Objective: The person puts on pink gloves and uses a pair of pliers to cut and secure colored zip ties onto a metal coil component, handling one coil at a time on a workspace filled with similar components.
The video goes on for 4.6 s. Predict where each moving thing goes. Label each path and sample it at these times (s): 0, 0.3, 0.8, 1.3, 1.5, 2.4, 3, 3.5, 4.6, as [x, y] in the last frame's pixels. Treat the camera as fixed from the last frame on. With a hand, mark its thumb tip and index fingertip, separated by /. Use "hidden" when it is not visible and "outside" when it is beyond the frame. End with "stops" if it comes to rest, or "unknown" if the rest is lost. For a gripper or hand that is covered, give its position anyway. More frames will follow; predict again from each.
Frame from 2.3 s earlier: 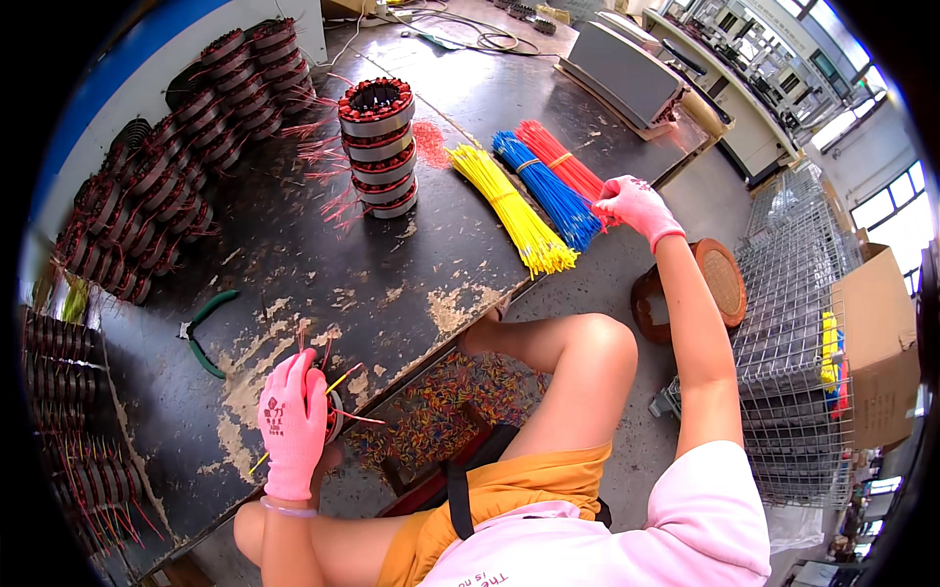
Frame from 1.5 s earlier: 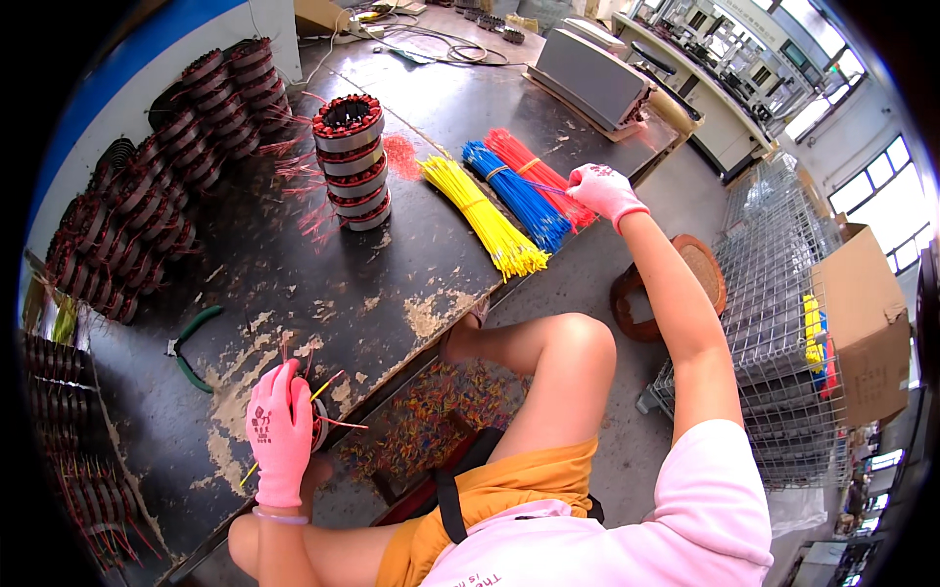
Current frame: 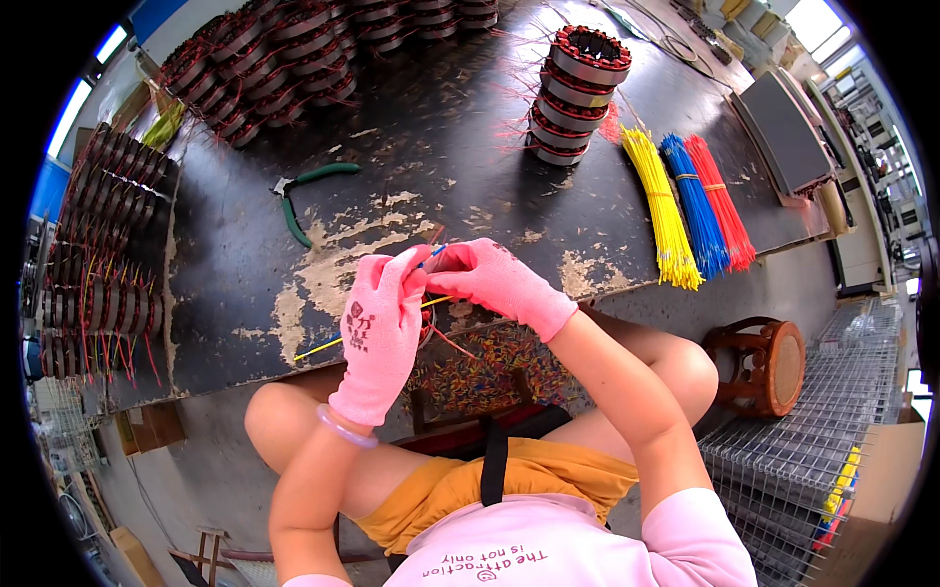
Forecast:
metal stator coil with red windings: [421, 318] [416, 324] [393, 306] [371, 288] [373, 286] [373, 287] [382, 284] [380, 290] [382, 295]
single blue wire: [432, 257] [436, 268] [330, 310] [334, 311] [337, 310] [343, 308] [346, 307] stops
single yellow wire: [332, 343] [328, 321] [332, 318] [340, 319] [341, 317] [345, 319] [348, 316] [349, 321] [350, 324]
left hand: [415, 281]/[416, 254] [419, 284]/[418, 262] [433, 298]/[434, 283] [446, 300]/[443, 290] [448, 299]/[445, 291] [441, 301]/[443, 290] [446, 306]/[448, 294] [444, 310]/[450, 299] [450, 314]/[452, 302]
right hand: [429, 281]/[432, 283] [451, 289]/[447, 283] [463, 288]/[456, 277] [468, 291]/[468, 266] [472, 297]/[459, 269] [470, 284]/[471, 263] [464, 287]/[469, 305] [481, 309]/[473, 281] [511, 287]/[518, 282]

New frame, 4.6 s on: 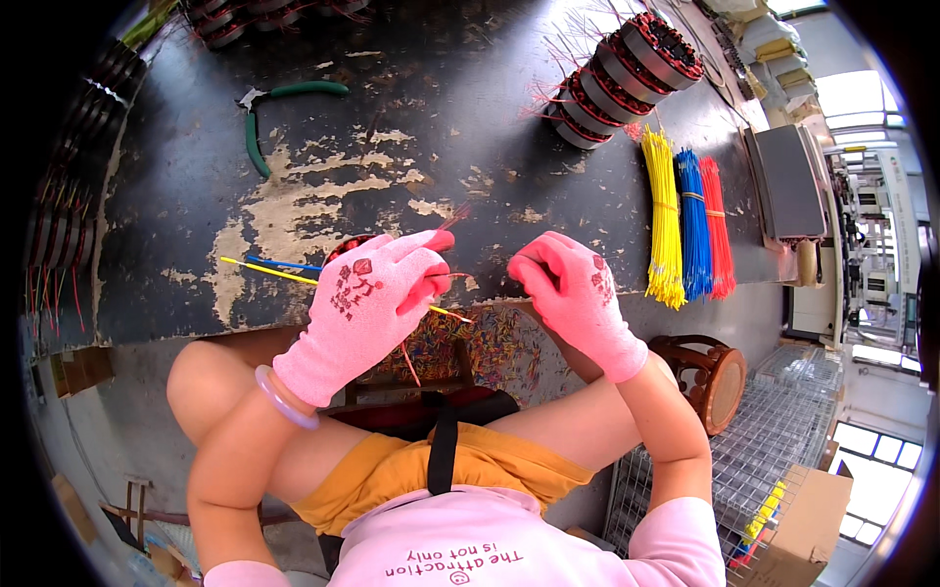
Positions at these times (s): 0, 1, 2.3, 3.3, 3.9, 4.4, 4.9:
metal stator coil with red windings: [350, 249] [381, 275] [399, 283] [403, 296] hidden hidden hidden
single blue wire: [305, 267] [400, 267] [415, 267] [287, 276] [289, 268] [303, 261] [306, 253]
single red wire: hidden hidden [746, 291] [283, 284] [285, 279] [298, 281] [298, 275]
single yellow wire: [305, 280] [389, 288] [408, 293] [298, 255] [305, 247] [322, 248] [325, 240]
left hand: [427, 286]/[434, 272] [371, 256]/[372, 242] [385, 257]/[394, 226] [401, 252]/[410, 218] [416, 262]/[425, 246] [427, 275]/[433, 261] [430, 275]/[434, 263]
right hand: [504, 267]/[512, 263] [437, 276]/[444, 260] [751, 306]/[751, 314] [439, 251]/[433, 241] [463, 250]/[457, 238] [466, 265]/[470, 227] [470, 278]/[464, 263]

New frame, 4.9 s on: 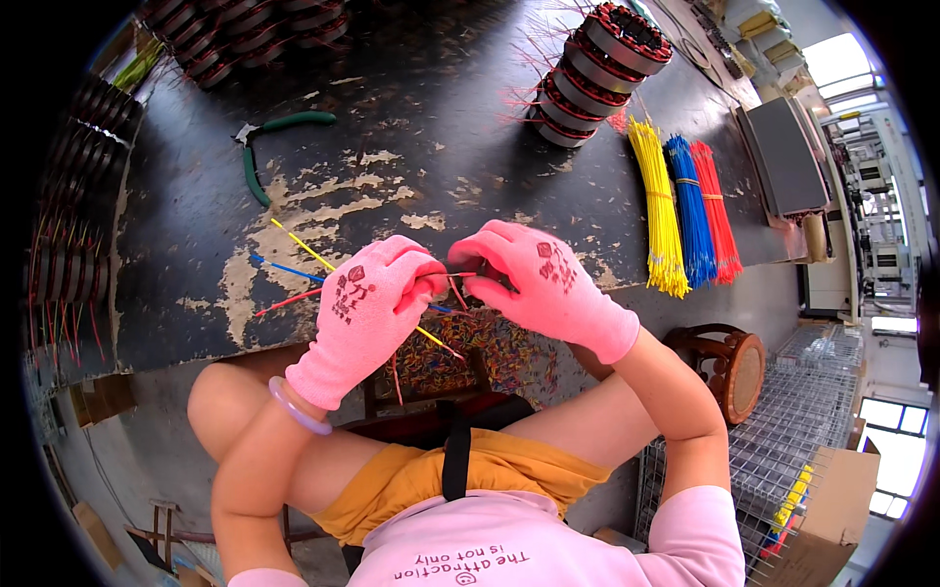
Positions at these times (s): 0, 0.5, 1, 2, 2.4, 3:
right hand: [466, 287]/[458, 272] [462, 270]/[468, 241] [457, 277]/[456, 272] [454, 289]/[463, 270] [462, 272]/[467, 247] [460, 291]/[467, 274]

